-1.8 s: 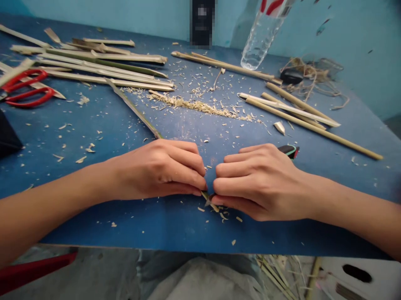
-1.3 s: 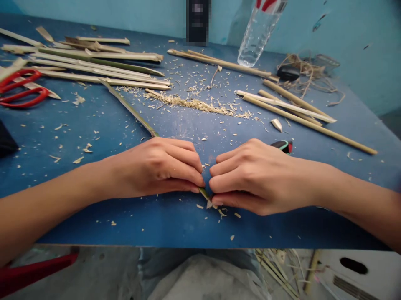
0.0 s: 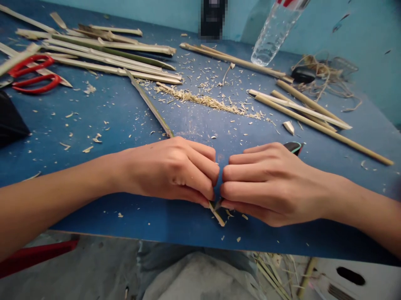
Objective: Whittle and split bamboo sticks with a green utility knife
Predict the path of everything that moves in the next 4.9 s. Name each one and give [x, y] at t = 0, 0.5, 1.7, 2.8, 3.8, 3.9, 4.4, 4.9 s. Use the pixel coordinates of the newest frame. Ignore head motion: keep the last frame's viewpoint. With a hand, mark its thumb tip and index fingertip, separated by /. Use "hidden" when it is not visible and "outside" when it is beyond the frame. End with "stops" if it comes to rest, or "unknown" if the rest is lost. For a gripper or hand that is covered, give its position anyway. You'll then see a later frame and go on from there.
green and black utility knife: [288, 150] [285, 151] [298, 164] [298, 164] [393, 116] [399, 124] [368, 119] hidden
long green-backed bamboo strip: [170, 135] [169, 134] [167, 134] [164, 134] [160, 135] [163, 134] hidden hidden
left hand: [207, 203]/[204, 210] [209, 202]/[206, 209] [209, 206]/[207, 211] [207, 207]/[204, 207] [201, 203]/[203, 205] [203, 198]/[203, 197] unknown
right hand: [222, 200]/[235, 201] [218, 206]/[233, 206] [223, 212]/[238, 214] [221, 210]/[232, 213] unknown

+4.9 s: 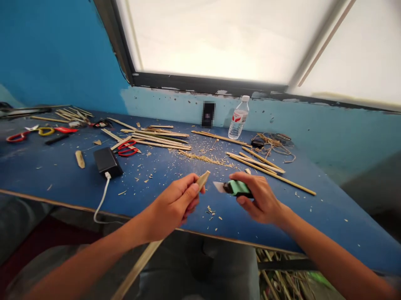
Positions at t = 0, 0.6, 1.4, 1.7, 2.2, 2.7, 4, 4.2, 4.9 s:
green and black utility knife: [236, 187] [225, 197] [222, 196] [222, 196] [225, 189] [220, 200] [221, 200] [221, 198] [224, 198]
long green-backed bamboo strip: [152, 247] [206, 206] [202, 202] [201, 201] [199, 202] [204, 193] [205, 203] stops
left hand: [202, 182]/[202, 197] [220, 201]/[214, 211] [214, 192]/[207, 212] [213, 189]/[207, 210] [211, 190]/[206, 204] [220, 197]/[214, 209] [218, 196]/[211, 218] [217, 192]/[206, 217] [219, 193]/[216, 208]
right hand: [237, 201]/[229, 181] [225, 206]/[220, 191] [221, 204]/[221, 187] [219, 202]/[219, 188] [223, 195]/[223, 183] [221, 209]/[217, 194] [220, 208]/[219, 193] [220, 205]/[220, 191] [225, 207]/[221, 195]

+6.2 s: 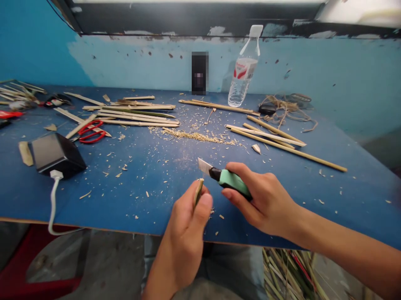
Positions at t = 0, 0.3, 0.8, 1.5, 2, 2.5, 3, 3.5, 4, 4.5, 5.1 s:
green and black utility knife: [229, 179] [231, 181] [221, 200] [222, 199] [220, 194] [227, 185] [225, 200] [226, 205] [222, 198] [229, 183] [222, 198]
long green-backed bamboo strip: [197, 196] [192, 223] [196, 191] [198, 184] [197, 180] [190, 206] [199, 191] [201, 201] [196, 206] [195, 239] [194, 231]
left hand: [208, 189]/[208, 207] [194, 185]/[201, 203] [209, 199]/[211, 208] [207, 192]/[207, 214] [207, 184]/[201, 211] [213, 188]/[203, 212] [201, 195]/[207, 209] [220, 204]/[219, 233] [213, 196]/[202, 224] [201, 192]/[206, 209] [196, 203]/[204, 209]
right hand: [225, 190]/[224, 174] [229, 192]/[226, 174] [223, 218]/[218, 194] [223, 214]/[220, 198] [219, 206]/[219, 182] [224, 199]/[223, 178] [225, 217]/[220, 195] [231, 220]/[223, 208] [223, 208]/[219, 186] [227, 193]/[225, 176] [222, 213]/[220, 194]

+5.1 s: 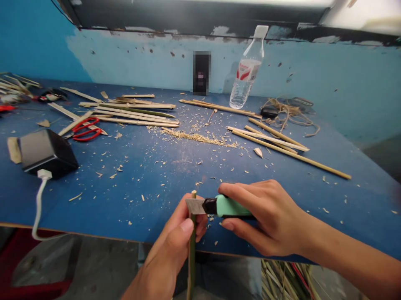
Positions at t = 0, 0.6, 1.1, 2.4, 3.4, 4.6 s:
green and black utility knife: [223, 206] [221, 216] [223, 217] [221, 211] [224, 219] [221, 213]
long green-backed bamboo strip: [192, 243] [194, 237] [200, 208] [199, 198] [203, 270] [196, 201]
left hand: [195, 212]/[204, 217] [213, 224]/[209, 220] [217, 215]/[221, 231] [209, 203]/[211, 227] [208, 219]/[207, 222] [213, 211]/[206, 226]
right hand: [223, 223]/[220, 201] [225, 239]/[218, 213] [225, 242]/[219, 217] [223, 229]/[222, 208] [225, 241]/[219, 220] [220, 234]/[219, 212]

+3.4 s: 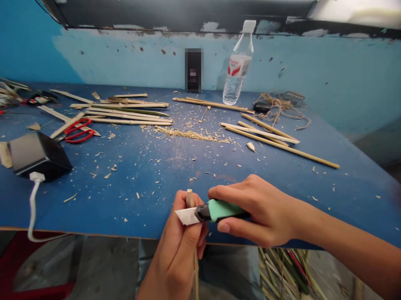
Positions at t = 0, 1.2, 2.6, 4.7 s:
green and black utility knife: [216, 210] [212, 205] [216, 217] [234, 149]
long green-backed bamboo strip: [195, 258] [188, 195] [190, 210] [81, 150]
left hand: [200, 211]/[200, 215] [204, 203]/[199, 218] [222, 215]/[204, 235] [170, 178]/[168, 184]
right hand: [216, 231]/[211, 212] [210, 224]/[212, 204] [215, 238]/[211, 218] [227, 153]/[224, 150]

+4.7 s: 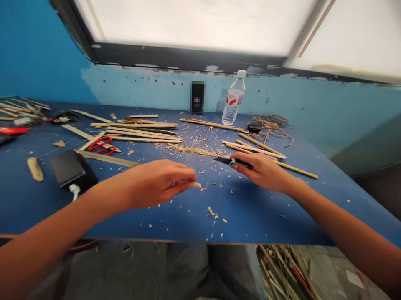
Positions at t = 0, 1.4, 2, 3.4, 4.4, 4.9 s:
green and black utility knife: [237, 163] [237, 173] [227, 166] [232, 169] stops
long green-backed bamboo strip: [133, 165] [172, 170] stops
left hand: [193, 186]/[190, 191] [199, 200]/[200, 203] stops
right hand: [232, 167]/[228, 164] [212, 195]/[210, 199] [203, 196]/[209, 198] [202, 200]/[213, 200] [203, 196]/[214, 197] [204, 203]/[213, 203]

